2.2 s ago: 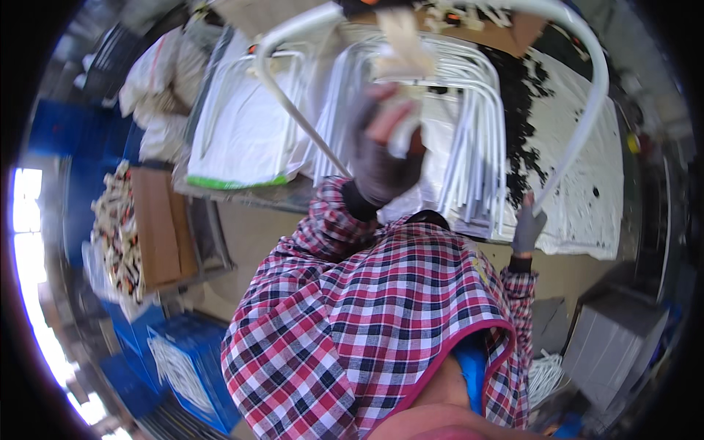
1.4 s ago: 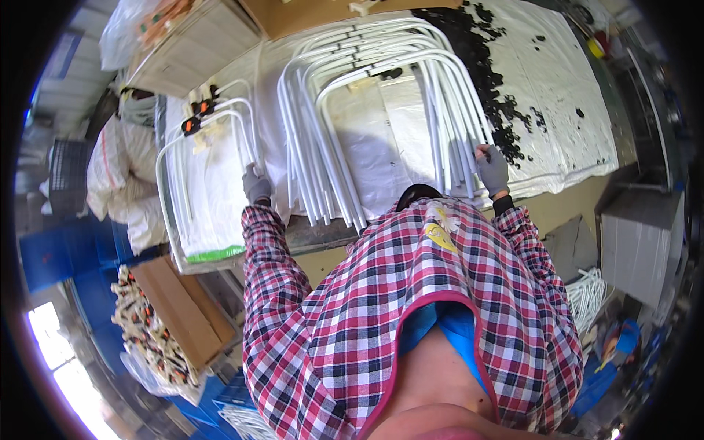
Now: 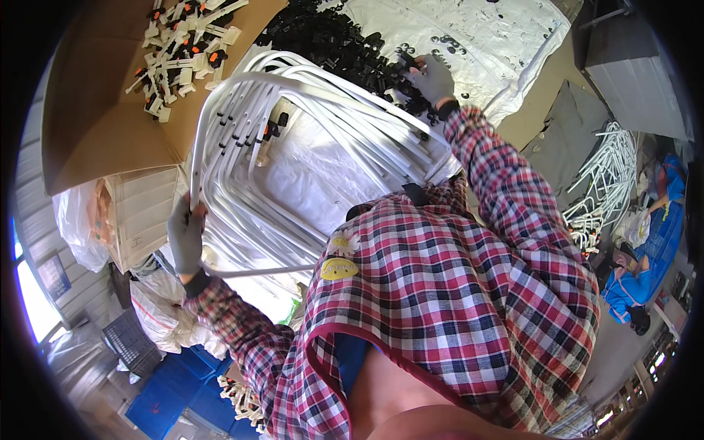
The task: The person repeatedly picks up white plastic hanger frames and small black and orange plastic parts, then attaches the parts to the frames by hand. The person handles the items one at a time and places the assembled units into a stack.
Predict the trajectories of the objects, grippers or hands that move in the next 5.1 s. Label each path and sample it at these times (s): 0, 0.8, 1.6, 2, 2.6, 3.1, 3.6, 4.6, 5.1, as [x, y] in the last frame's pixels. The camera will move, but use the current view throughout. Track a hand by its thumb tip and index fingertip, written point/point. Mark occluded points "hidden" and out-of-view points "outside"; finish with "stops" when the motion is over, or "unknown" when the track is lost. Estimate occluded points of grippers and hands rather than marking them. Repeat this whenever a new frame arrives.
white U-shaped tube frame: [195, 198] [191, 217] [246, 157] [216, 246] [207, 259] [199, 240] [202, 247] [238, 150] [215, 178]
cream clamp with black and orange knob: [269, 131] [269, 131] [295, 121] [304, 118] [372, 132] [412, 90] [404, 103] [229, 151] [209, 182]
small black plastic clip: [411, 63] [417, 100] [242, 151] [220, 259] hidden hidden hidden hidden hidden
left hand: [199, 205]/[199, 196] [196, 220]/[195, 204] [235, 158]/[221, 141] [224, 251]/[217, 244] [213, 263]/[216, 258] [202, 244]/[204, 239] [206, 251]/[199, 239] [247, 162]/[245, 158] [223, 179]/[206, 162]
right hand: [411, 69]/[418, 63] [416, 109]/[410, 96] [255, 151]/[235, 147] [304, 126]/[313, 127] [380, 117]/[372, 123] [414, 97]/[409, 89] [419, 111]/[399, 92] [249, 136]/[229, 125] [335, 150]/[326, 142]

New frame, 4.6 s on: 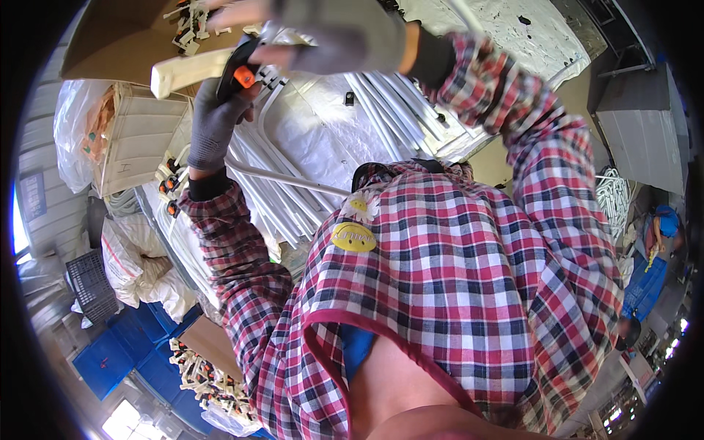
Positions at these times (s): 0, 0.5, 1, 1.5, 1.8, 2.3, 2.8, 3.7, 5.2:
white U-shaped tube frame: [248, 71] [205, 108] [200, 89] [211, 72] [239, 60] [368, 54] [385, 29] [390, 27] [150, 126]
cream clamp with black and orange knob: [236, 71] [199, 108] [199, 93] [211, 71] [239, 54] [382, 45] [404, 17] [400, 12] [138, 160]
small black plastic clip: [350, 98] [334, 102] [503, 95] [507, 123] [503, 94] [432, 51] [448, 25] [429, 15] hidden
left hand: [254, 86]/[251, 82] [218, 103]/[203, 83] [221, 95]/[215, 75] [227, 73]/[229, 64] [257, 67]/[262, 47] [397, 100]/[422, 26] [431, 43]/[432, 22] [424, 41]/[423, 11] [231, 174]/[170, 198]
right hand: [273, 48]/[257, 29] [339, 108]/[331, 98] [513, 103]/[504, 94] [508, 131]/[501, 121] [506, 104]/[503, 96] [462, 46]/[470, 39] [482, 86]/[488, 87] [442, 26]/[438, 4] [379, 101]/[377, 104]

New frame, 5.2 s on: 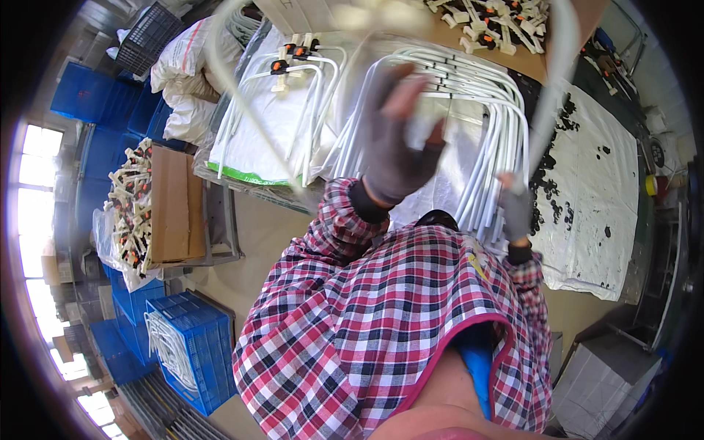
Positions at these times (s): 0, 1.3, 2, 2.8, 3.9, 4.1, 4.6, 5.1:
white U-shaped tube frame: [385, 9] [278, 39] stops
cream clamp with black and orange knob: [385, 15] [278, 39] stops
white U-shaped tube frame: hidden [464, 74] [370, 32] [338, 40] [475, 61] [457, 57] [365, 71] [345, 54]
cream clamp with black and orange knob: hidden hidden hidden hidden hidden hidden [484, 50] [559, 164]
small black plastic clip: hidden hidden hidden [530, 189] [501, 61] hidden hidden hidden
left hand: [443, 113]/[417, 70] [388, 96]/[387, 77] [373, 36]/[360, 42] [340, 44]/[339, 48] [459, 80]/[468, 43] [452, 59]/[456, 50] [358, 74]/[359, 72] [341, 63]/[341, 52]
right hand: [503, 182]/[497, 181] [515, 184]/[515, 197] [540, 172]/[548, 166] [524, 180]/[533, 183] [502, 58]/[497, 53] [474, 41]/[474, 35] [483, 50]/[485, 44] [554, 177]/[557, 169]

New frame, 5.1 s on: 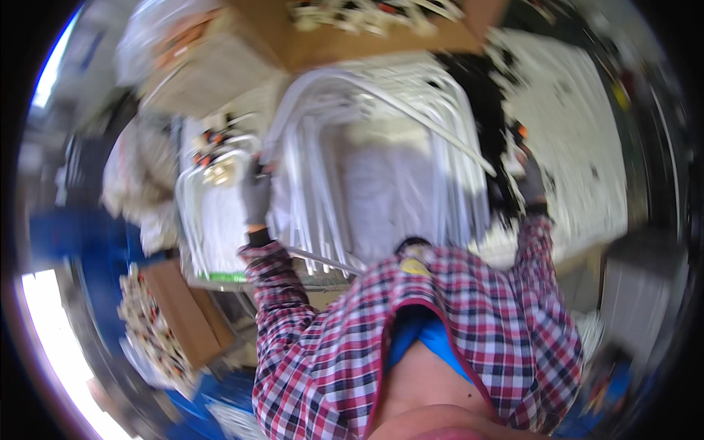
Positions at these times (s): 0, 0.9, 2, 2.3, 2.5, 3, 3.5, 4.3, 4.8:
white U-shaped tube frame: [266, 154] [260, 139] [271, 133] [278, 121] [282, 114] [285, 115] [480, 142] [485, 142] [490, 134]
cream clamp with black and orange knob: [516, 141] [525, 197] [263, 135] [271, 122] [275, 114] [278, 114] [476, 128] [479, 131] [485, 122]
small black plastic clip: hidden hidden [495, 139] [494, 159] [494, 163] [497, 157] [489, 132] [487, 135] [485, 119]
left hand: [267, 166]/[261, 154] [272, 147]/[260, 125] [276, 142]/[269, 127] [284, 129]/[283, 124] [288, 121]/[286, 112] [293, 119]/[290, 100] [462, 154]/[478, 112] [469, 163]/[476, 106] [467, 138]/[478, 108]
right hand: [517, 156]/[516, 145] [501, 182]/[497, 164] [491, 144]/[494, 139] [487, 165]/[486, 158] [492, 170]/[490, 162] [490, 160]/[488, 155] [499, 130]/[506, 130] [494, 196]/[497, 201] [495, 127]/[499, 109]

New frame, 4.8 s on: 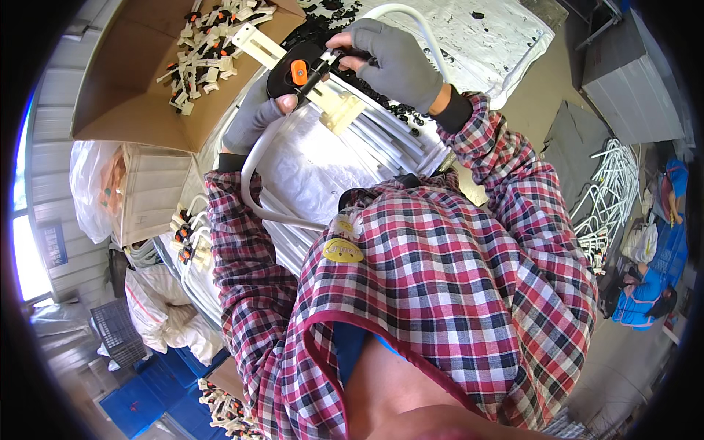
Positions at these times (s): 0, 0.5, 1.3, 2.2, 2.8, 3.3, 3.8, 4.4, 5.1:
white U-shaped tube frame: [311, 79] [311, 78] [309, 80] [176, 277] [192, 279] stops
cream clamp with black and orange knob: [299, 73] [300, 71] [302, 68] [175, 280] [192, 279] stops
white U-shaped tube frame: hidden hidden hidden [246, 109] [246, 109] [246, 104] [238, 111] [215, 67] [128, 69]
left hand: [298, 100]/[313, 59] [296, 98]/[306, 64] [276, 138]/[269, 105] [233, 278]/[224, 280] [256, 269]/[245, 271] [276, 208]/[259, 203] [260, 226]/[249, 227] [211, 177]/[187, 183] [297, 168]/[278, 163]
right hand: [341, 62]/[330, 43] [334, 72]/[324, 44] [416, 49]/[415, 45] [367, 167]/[365, 155] [390, 134]/[391, 114] [387, 123]/[395, 108] [376, 124]/[381, 107] [415, 59]/[422, 81] [172, 18]/[186, 17]

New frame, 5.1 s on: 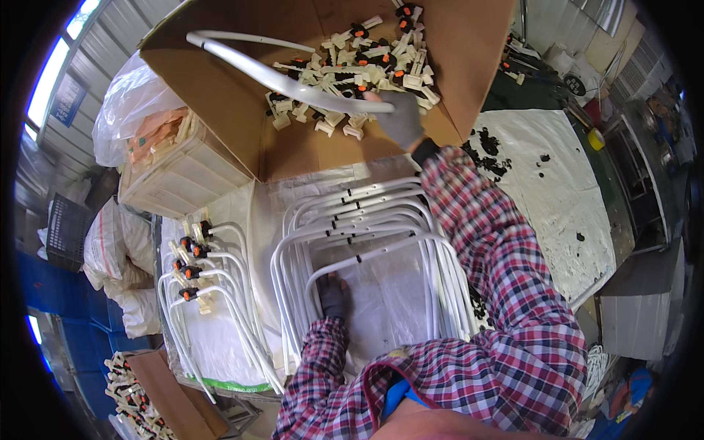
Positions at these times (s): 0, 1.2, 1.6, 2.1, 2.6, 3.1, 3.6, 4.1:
white U-shaped tube frame: [269, 77] [483, 25] [355, 75] [500, 65] [443, 44] [500, 75] [581, 173] [391, 94]
pile of cream clamps: [352, 77] [373, 120] [379, 128] [393, 130] [374, 129] [379, 136] [421, 169] [421, 169]
left hand: [343, 284]/[331, 270] [346, 290]/[336, 275] [348, 295]/[338, 283] [347, 294]/[337, 278] [347, 293]/[338, 279] [347, 293]/[337, 278] [358, 291]/[351, 277] unknown
right hand: [366, 99]/[371, 107] [537, 145]/[534, 165] [447, 98]/[454, 101] [495, 171]/[503, 193] [465, 123]/[466, 131] [475, 127]/[482, 146] [549, 252]/[541, 275] [622, 330]/[599, 328]

